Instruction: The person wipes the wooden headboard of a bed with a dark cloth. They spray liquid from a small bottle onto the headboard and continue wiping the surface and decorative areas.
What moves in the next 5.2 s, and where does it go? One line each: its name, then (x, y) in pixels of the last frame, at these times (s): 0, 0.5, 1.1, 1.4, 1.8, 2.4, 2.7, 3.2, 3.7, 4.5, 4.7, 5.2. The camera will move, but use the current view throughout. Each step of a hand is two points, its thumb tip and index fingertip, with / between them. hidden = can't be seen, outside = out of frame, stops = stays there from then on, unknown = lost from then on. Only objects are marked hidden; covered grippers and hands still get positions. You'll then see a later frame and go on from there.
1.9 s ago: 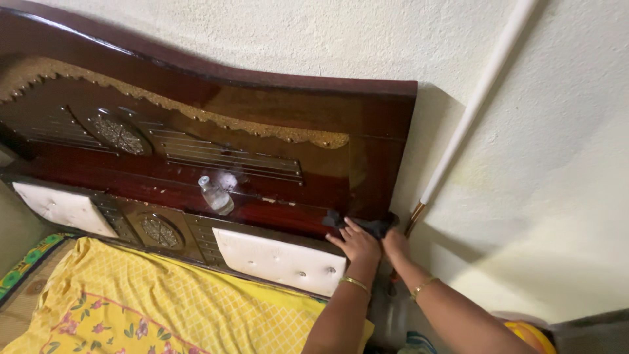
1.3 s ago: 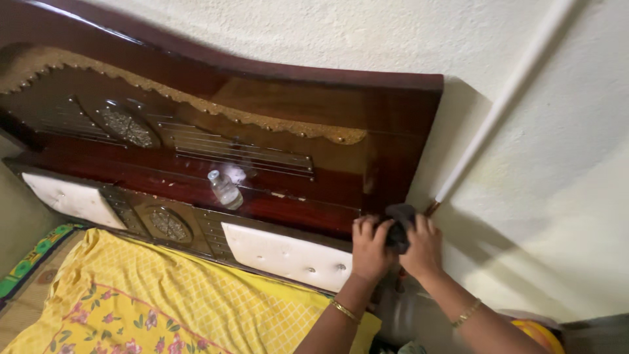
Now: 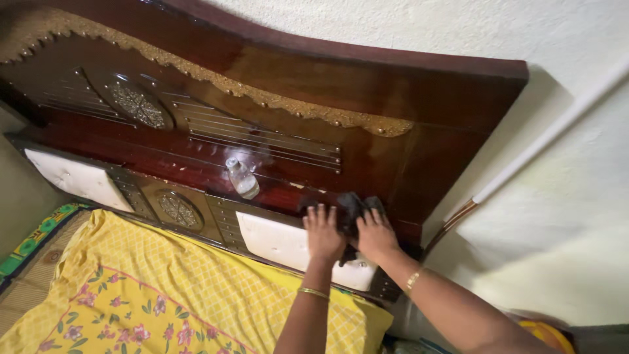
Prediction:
dark grey cloth: (348, 218) (410, 246) (290, 216) (288, 215) (354, 220) (384, 270) (370, 290) (343, 225) (248, 234) (228, 254) (243, 272) (330, 296)
left hand: (341, 232)/(331, 206) (406, 257)/(409, 236) (271, 218)/(273, 197) (281, 219)/(273, 197) (367, 245)/(356, 217) (383, 286)/(386, 275) (369, 308)/(368, 298) (338, 243)/(338, 224) (227, 236)/(207, 228) (230, 273)/(241, 264) (257, 279)/(264, 275) (327, 299)/(321, 291)
right hand: (350, 239)/(362, 218) (426, 261)/(425, 257) (292, 214)/(292, 207) (293, 226)/(294, 204) (373, 237)/(374, 222) (398, 292)/(396, 283) (376, 311)/(377, 306) (344, 255)/(352, 241) (250, 251)/(240, 221) (247, 260)/(224, 247) (278, 273)/(255, 267) (355, 308)/(345, 293)

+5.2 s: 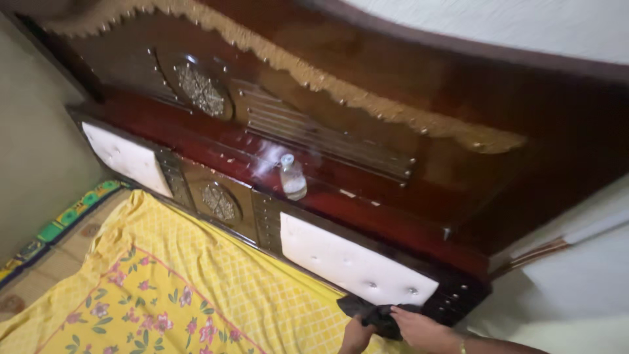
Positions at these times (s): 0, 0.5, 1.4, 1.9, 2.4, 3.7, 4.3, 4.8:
dark grey cloth: (377, 316) (494, 153) (289, 7) (266, 4) outside (465, 62) (488, 231) (552, 170)
left hand: (375, 318)/(368, 309) (433, 188)/(407, 159) outside (278, 2)/outside outside (455, 95)/(442, 37) (480, 252)/(472, 218) (517, 195)/(520, 158)
right hand: (405, 334)/(395, 316) (563, 204)/(565, 161) (308, 32)/outside (315, 15)/outside outside (511, 102)/(490, 67) (518, 273)/(501, 249) (580, 204)/(582, 168)

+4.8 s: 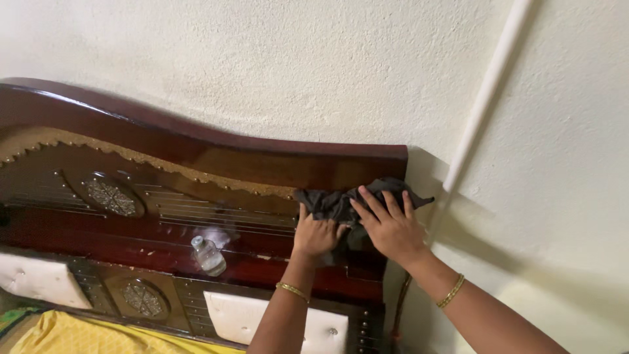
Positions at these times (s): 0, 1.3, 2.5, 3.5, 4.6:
dark grey cloth: (354, 205) (226, 198) (282, 226) (342, 264) (351, 272)
left hand: (347, 225)/(342, 199) (212, 210)/(216, 177) (278, 232)/(281, 217) (336, 255)/(337, 267) (353, 268)/(344, 265)
right hand: (366, 223)/(356, 202) (251, 218)/(248, 198) (291, 269)/(293, 236) (341, 295)/(344, 282) (359, 294)/(371, 290)

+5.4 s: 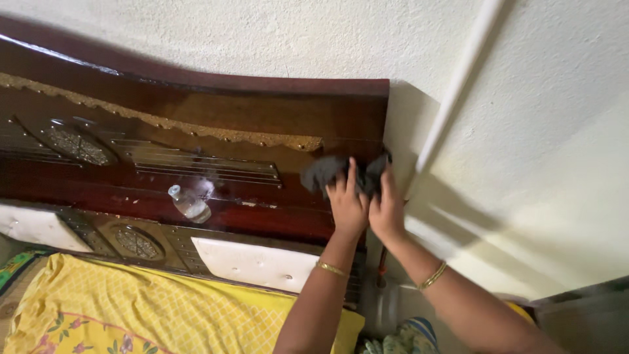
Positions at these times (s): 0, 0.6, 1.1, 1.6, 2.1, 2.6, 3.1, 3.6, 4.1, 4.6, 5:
dark grey cloth: (350, 175) (357, 227) (360, 127) (355, 229) (361, 128) (356, 214) (343, 236) (261, 224) (322, 238) (245, 217) (285, 221)
left hand: (364, 187)/(350, 158) (358, 229)/(350, 226) (355, 153)/(341, 122) (344, 241)/(343, 221) (343, 148)/(339, 125) (345, 226)/(349, 208) (345, 253)/(336, 233) (262, 234)/(246, 220) (331, 260)/(316, 234) (246, 233)/(232, 221) (283, 235)/(272, 219)
right hand: (377, 192)/(386, 164) (365, 236)/(373, 224) (362, 129)/(391, 96) (361, 231)/(367, 227) (360, 132)/(382, 109) (358, 213)/(372, 203) (346, 259)/(350, 237) (265, 245)/(263, 220) (339, 265)/(345, 248) (258, 237)/(252, 209) (300, 246)/(308, 225)

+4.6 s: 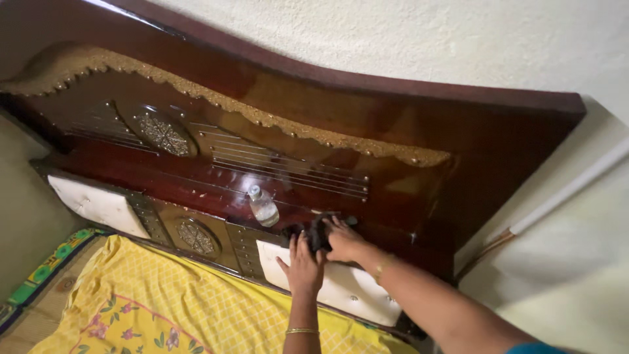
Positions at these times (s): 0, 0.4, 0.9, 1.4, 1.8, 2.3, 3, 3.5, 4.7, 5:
dark grey cloth: (317, 232) (362, 243) (301, 232) (339, 241) (400, 266) (554, 136) (457, 242) (523, 141) (485, 198) (451, 247)
left hand: (320, 251)/(305, 235) (363, 259)/(350, 239) (299, 250)/(286, 236) (342, 257)/(328, 239) (414, 276)/(398, 255) (524, 187)/(528, 145) (437, 265)/(426, 231) (503, 168)/(479, 131) (481, 220)/(464, 191) (447, 265)/(446, 235)
right hand: (328, 256)/(323, 224) (376, 273)/(385, 250) (312, 259)/(317, 235) (360, 271)/(360, 248) (417, 281)/(424, 269) (553, 186)/(574, 160) (476, 265)/(479, 253) (540, 134)/(612, 96) (500, 208)/(518, 190) (462, 258)/(470, 257)

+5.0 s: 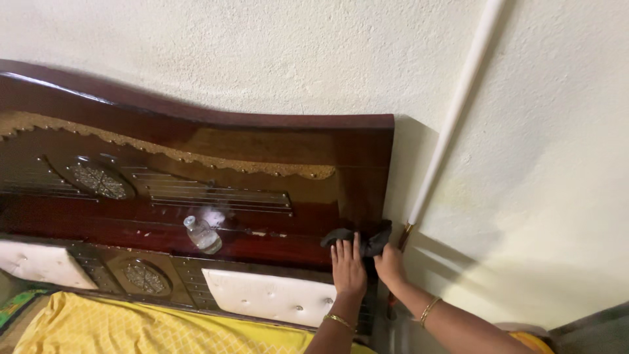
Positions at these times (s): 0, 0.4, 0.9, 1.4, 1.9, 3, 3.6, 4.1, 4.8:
dark grey cloth: (364, 240) (374, 161) (368, 217) (367, 218) (372, 153) (366, 193) (361, 186) (289, 124) (185, 125)
left hand: (359, 255)/(355, 230) (376, 184)/(370, 158) (370, 236)/(368, 209) (361, 235)/(367, 208) (374, 177)/(361, 146) (364, 202)/(353, 177) (363, 192)/(326, 167) (289, 159)/(281, 126) (185, 142)/(171, 104)
right hand: (375, 248)/(382, 246) (388, 175)/(395, 159) (383, 226)/(386, 220) (372, 231)/(377, 213) (386, 172)/(388, 155) (371, 208)/(380, 192) (373, 197)/(383, 175) (303, 156)/(302, 134) (207, 138)/(211, 123)

